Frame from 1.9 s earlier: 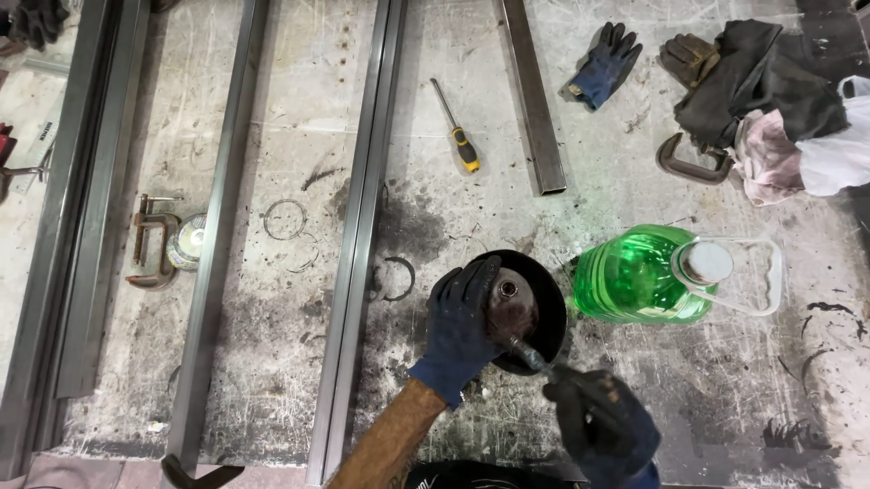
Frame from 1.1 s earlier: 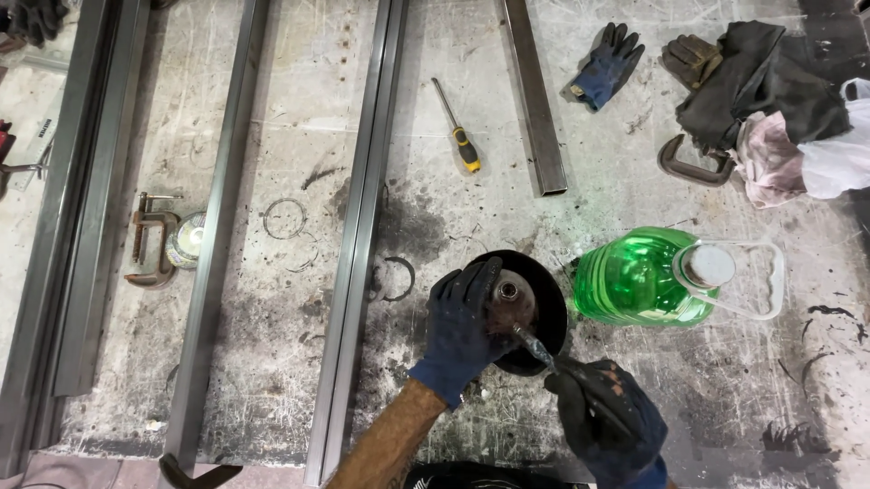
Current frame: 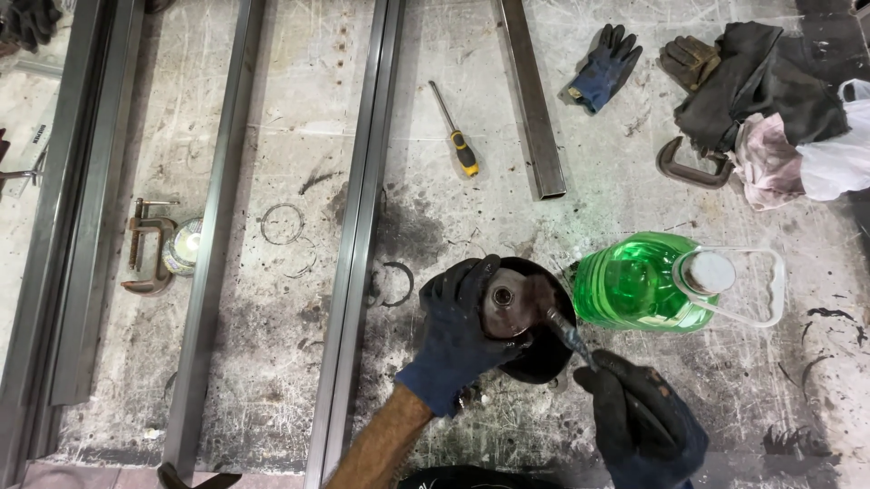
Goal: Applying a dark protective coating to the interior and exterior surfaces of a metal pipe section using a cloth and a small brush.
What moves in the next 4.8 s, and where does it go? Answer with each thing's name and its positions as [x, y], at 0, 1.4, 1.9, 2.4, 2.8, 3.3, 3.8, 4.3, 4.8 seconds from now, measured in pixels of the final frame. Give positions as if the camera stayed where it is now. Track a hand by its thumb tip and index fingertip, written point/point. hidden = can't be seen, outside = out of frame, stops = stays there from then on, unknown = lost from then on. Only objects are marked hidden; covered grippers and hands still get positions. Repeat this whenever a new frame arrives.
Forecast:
small paintbrush: [571, 337] [558, 330] [535, 323] [527, 323] [520, 323] [514, 331] [519, 327] [520, 344] [521, 319]
left hand: [524, 342]/[491, 267] [505, 322]/[518, 288] [483, 292]/[474, 273] [489, 295]/[486, 310] [479, 287]/[478, 299] [479, 293]/[478, 302] [479, 298]/[480, 304] [481, 299]/[484, 301] [484, 300]/[488, 299]
right hand: [595, 377]/[595, 359] [557, 344]/[557, 323] [540, 347]/[535, 347] [529, 313]/[520, 311] [524, 336]/[527, 337] [520, 355]/[517, 344] [522, 352]/[521, 345] [523, 359]/[521, 352] [531, 340]/[528, 326]

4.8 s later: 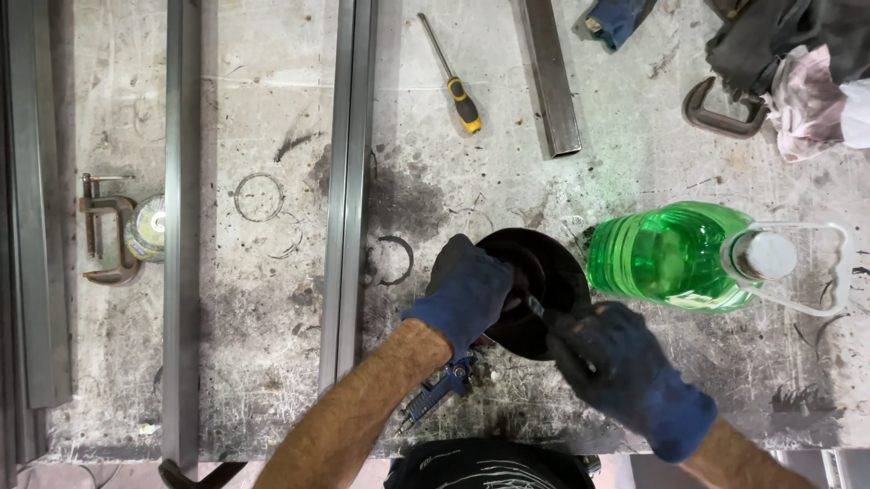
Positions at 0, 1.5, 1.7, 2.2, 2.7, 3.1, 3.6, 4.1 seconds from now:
small paintbrush: [544, 315] hidden hidden [528, 309] [524, 296] [511, 305] [512, 302] [528, 284]
round metal cup with threaded opening: [504, 293] [506, 291] [489, 292] [478, 285] [477, 296] [477, 292] [480, 297] [485, 299]
left hand: [490, 278]/[495, 275] [513, 280]/[524, 260] [491, 277]/[498, 230] [466, 284]/[461, 247] [457, 284]/[458, 248] [469, 285]/[459, 248] [460, 280]/[464, 247] [470, 277]/[462, 250]
right hand: [555, 338]/[552, 324] [532, 318]/[535, 313] [523, 318]/[525, 318] [553, 323]/[529, 323] [531, 317]/[517, 298] [529, 332]/[515, 307] [524, 316]/[514, 291] [540, 319]/[545, 287]

